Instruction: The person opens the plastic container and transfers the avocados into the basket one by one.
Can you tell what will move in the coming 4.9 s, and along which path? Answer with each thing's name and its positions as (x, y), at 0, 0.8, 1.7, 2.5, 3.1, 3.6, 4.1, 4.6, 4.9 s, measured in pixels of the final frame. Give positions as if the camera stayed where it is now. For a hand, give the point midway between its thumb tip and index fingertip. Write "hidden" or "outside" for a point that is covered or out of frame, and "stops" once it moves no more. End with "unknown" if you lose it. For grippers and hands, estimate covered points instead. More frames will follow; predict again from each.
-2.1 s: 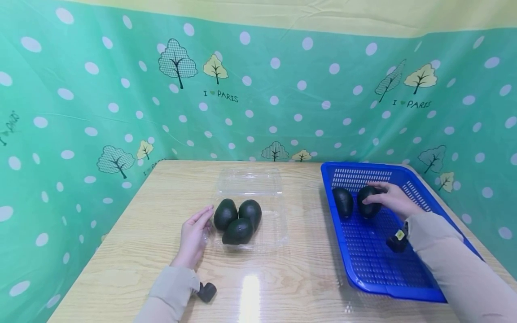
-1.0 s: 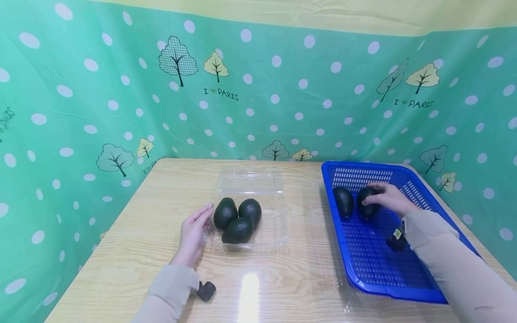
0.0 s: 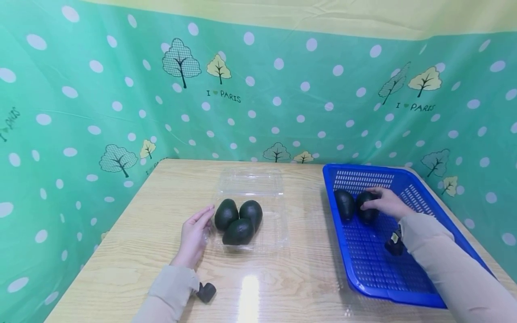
right hand: (363, 198) (362, 199) (364, 197) (362, 181) (347, 178) (341, 176) (341, 175) (337, 173) (333, 173)

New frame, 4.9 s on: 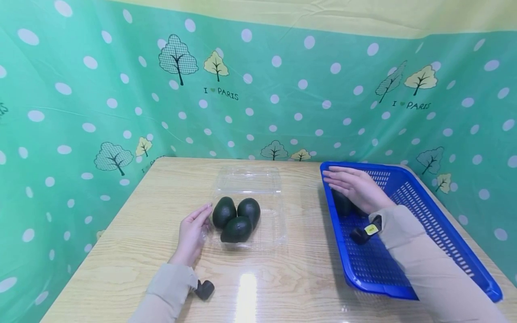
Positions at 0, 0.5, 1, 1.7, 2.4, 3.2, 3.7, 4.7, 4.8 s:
right hand: (331, 171) (323, 171) (314, 171) (302, 176) (288, 180) (270, 191) (262, 194) (247, 212) (246, 213)

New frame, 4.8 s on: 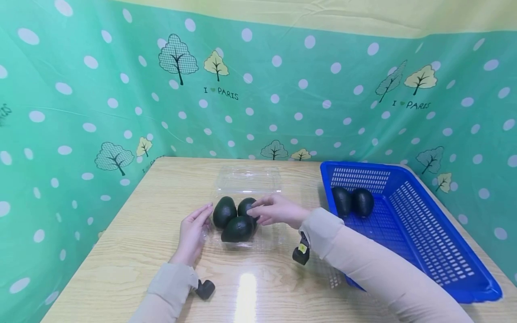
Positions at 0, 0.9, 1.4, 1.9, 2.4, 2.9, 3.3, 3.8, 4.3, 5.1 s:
dark green avocado: (238, 230) (238, 230) (237, 230) (238, 229) (238, 229) (239, 228) (242, 228) (245, 226) (247, 224) (250, 221)
right hand: (246, 212) (238, 220) (234, 225) (231, 226) (232, 228) (232, 227) (235, 226) (239, 225) (241, 221) (245, 218)

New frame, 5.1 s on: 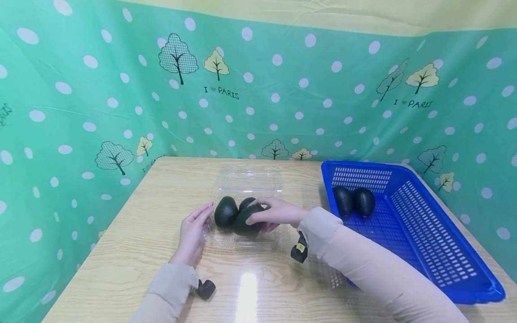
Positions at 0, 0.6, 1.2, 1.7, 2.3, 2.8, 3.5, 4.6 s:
dark green avocado: (250, 221) (252, 215) (256, 209) (258, 203) (269, 194) (279, 189) (292, 184) (298, 181)
right hand: (245, 218) (249, 211) (253, 203) (257, 197) (270, 190) (284, 189) (296, 183) (304, 178)

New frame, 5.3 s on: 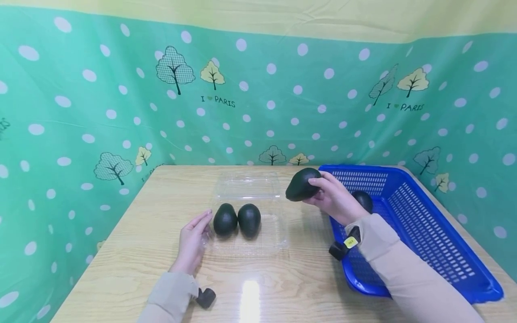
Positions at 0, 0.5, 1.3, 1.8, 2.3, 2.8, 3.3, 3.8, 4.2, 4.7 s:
dark green avocado: (304, 185) (311, 185) (323, 185) (330, 186) (337, 187) (344, 189) (348, 191) (352, 192) (355, 194) (360, 195)
right hand: (308, 178) (311, 178) (324, 177) (333, 177) (341, 178) (346, 180) (351, 183) (354, 184) (357, 184) (362, 185)

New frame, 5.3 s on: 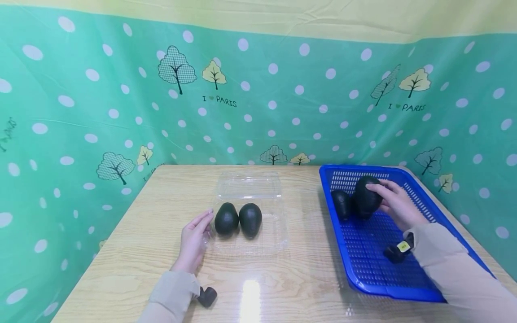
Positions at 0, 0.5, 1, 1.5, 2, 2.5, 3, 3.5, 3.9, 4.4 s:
dark green avocado: (368, 195) (376, 194) (382, 194) (385, 196) (387, 198) (387, 201) (385, 202) stops
right hand: (371, 183) (377, 183) (387, 183) (389, 184) (389, 187) (388, 189) (386, 192) stops

